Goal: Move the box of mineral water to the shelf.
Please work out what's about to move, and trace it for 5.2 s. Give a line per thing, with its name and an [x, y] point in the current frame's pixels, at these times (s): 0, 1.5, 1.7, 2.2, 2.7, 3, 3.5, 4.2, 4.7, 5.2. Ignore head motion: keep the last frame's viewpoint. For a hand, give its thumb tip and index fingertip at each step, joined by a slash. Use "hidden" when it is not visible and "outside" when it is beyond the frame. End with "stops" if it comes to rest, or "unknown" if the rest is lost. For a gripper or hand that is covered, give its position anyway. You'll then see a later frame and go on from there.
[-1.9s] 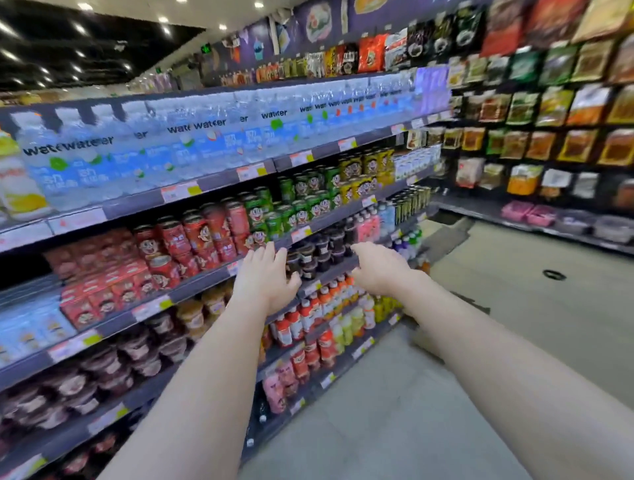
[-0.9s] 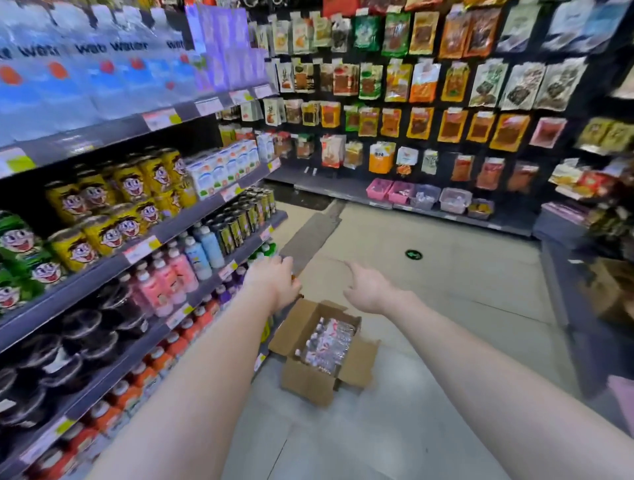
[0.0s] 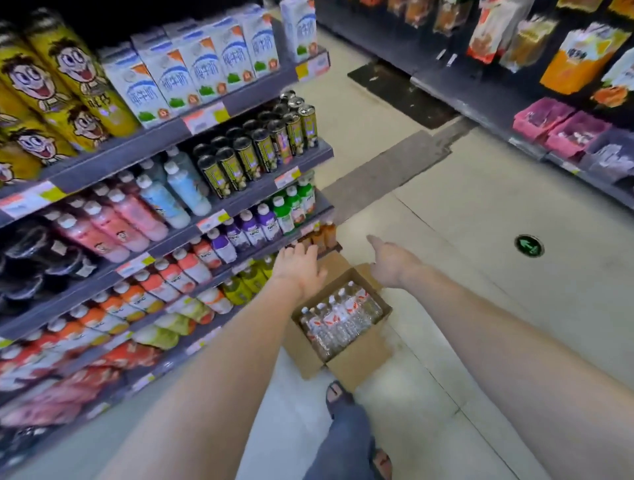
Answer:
open cardboard box of water bottles: [339, 323] [341, 317] [342, 317] [341, 318] [340, 318] [341, 317] [342, 317] [330, 319] [292, 336] [213, 411]
left hand: [325, 267]/[312, 251] [307, 327]/[288, 314] [299, 332]/[286, 317] [300, 327]/[284, 314] [301, 328]/[285, 317] [303, 330]/[287, 319] [303, 332]/[287, 319] [288, 338]/[271, 324] [238, 366]/[216, 349] [134, 472]/[98, 457]
right hand: [373, 263]/[372, 234] [355, 284]/[355, 264] [356, 283]/[355, 264] [359, 282]/[357, 265] [362, 285]/[357, 266] [362, 285]/[360, 267] [364, 284]/[360, 268] [359, 289]/[354, 270] [328, 302]/[324, 279] [253, 367]/[245, 336]

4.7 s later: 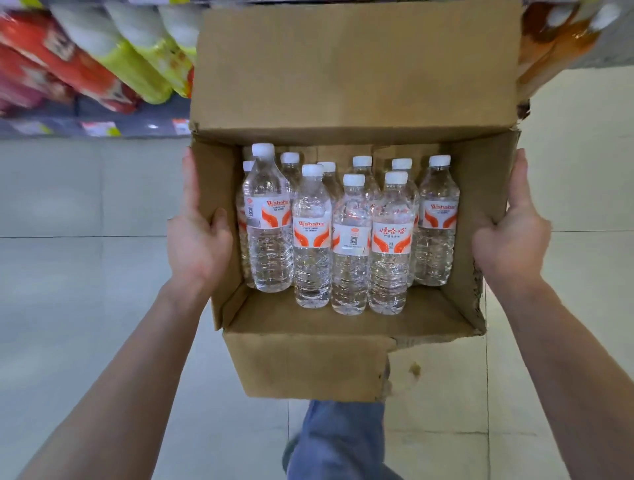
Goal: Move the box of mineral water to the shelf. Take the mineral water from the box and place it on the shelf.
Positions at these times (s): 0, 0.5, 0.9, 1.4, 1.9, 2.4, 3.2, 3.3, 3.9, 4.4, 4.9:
open cardboard box of water bottles: [352, 223] [82, 290] outside outside outside outside outside outside outside stops
water bottle with red Chinese lettering: [391, 244] [391, 244] [391, 244] [391, 244] [391, 244] [391, 244] [391, 244] [391, 244] [391, 244] [391, 244] outside
water bottle with QR code label: [351, 245] [351, 245] [351, 245] [351, 245] [351, 245] [351, 245] [351, 245] [351, 245] [351, 245] [351, 245] outside
left hand: [216, 213]/[180, 150] outside outside outside outside outside outside outside outside outside outside
right hand: [487, 214]/[530, 153] [222, 271]/[237, 168] outside outside outside outside outside outside outside outside outside

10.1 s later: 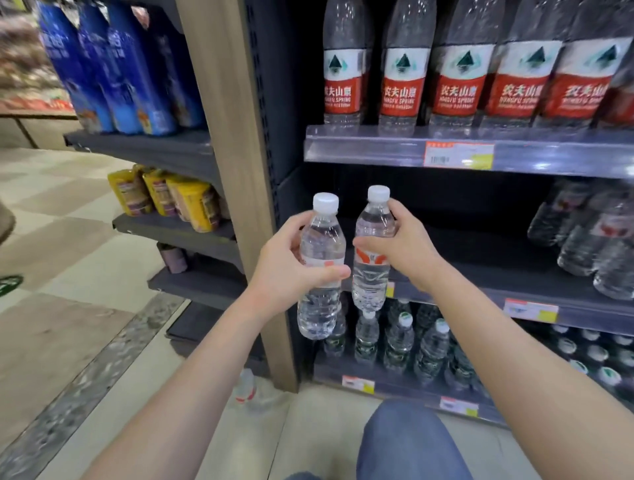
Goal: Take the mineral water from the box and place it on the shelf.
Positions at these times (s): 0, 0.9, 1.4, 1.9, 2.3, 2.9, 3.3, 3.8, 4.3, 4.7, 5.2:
water bottle with red Chinese lettering: [373, 249] [348, 217] [349, 215] [348, 206] [346, 203] [347, 204] hidden hidden hidden hidden hidden
water bottle with QR code label: [321, 267] [305, 271] [310, 277] [313, 281] [309, 280] [322, 267] [341, 230] [343, 217] [343, 219] [345, 216] [346, 212]
left hand: [346, 270]/[321, 214] [325, 278]/[309, 230] [330, 285]/[313, 237] [330, 292]/[314, 244] [326, 291]/[314, 246] [342, 273]/[325, 229] [359, 233]/[347, 194] [334, 229]/[328, 206] [335, 233]/[329, 207] [336, 230]/[330, 204] [336, 226]/[330, 200]
right hand: [356, 243]/[366, 207] [337, 222]/[356, 182] [344, 229]/[365, 186] [342, 218]/[365, 179] [340, 214]/[362, 176] [351, 248]/[368, 219] [339, 256]/[344, 219] [335, 236]/[352, 206] [336, 238]/[350, 208] [337, 232]/[355, 203] [338, 228]/[356, 200]

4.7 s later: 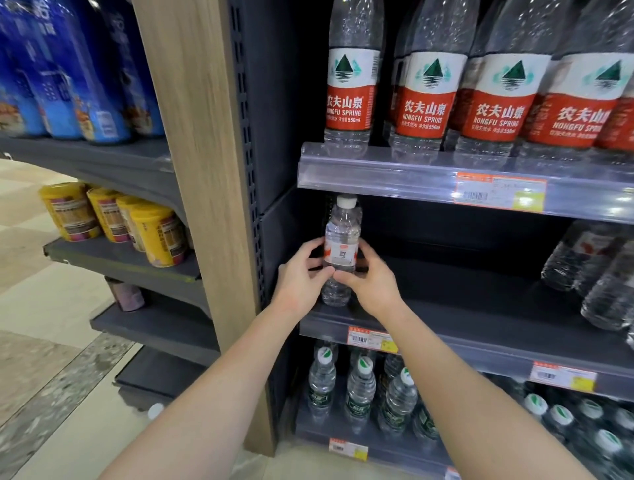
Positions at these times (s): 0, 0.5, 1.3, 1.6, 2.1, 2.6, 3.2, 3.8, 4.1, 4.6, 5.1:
left hand: [331, 269]/[324, 237] [330, 263]/[325, 231] [331, 255]/[326, 225] [336, 258]/[325, 226] [335, 297]/[330, 270] [375, 343]/[370, 308] unknown
right hand: [332, 271]/[354, 236] [333, 265]/[355, 231] [336, 257]/[354, 227] [341, 261]/[362, 224] [376, 300]/[381, 264] [455, 348]/[450, 311] unknown

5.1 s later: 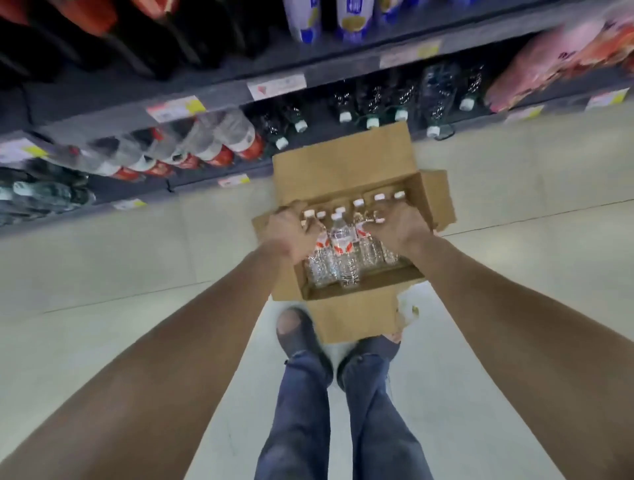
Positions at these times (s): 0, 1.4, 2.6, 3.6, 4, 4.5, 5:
clear Wahaha water bottle: [344, 251] [341, 243] hidden hidden hidden hidden outside
clear Wahaha water bottle: [319, 252] [309, 251] hidden hidden hidden hidden outside
left hand: [316, 218]/[305, 202] [313, 262]/[299, 239] unknown
right hand: [363, 224]/[370, 214] [327, 249]/[336, 223] unknown

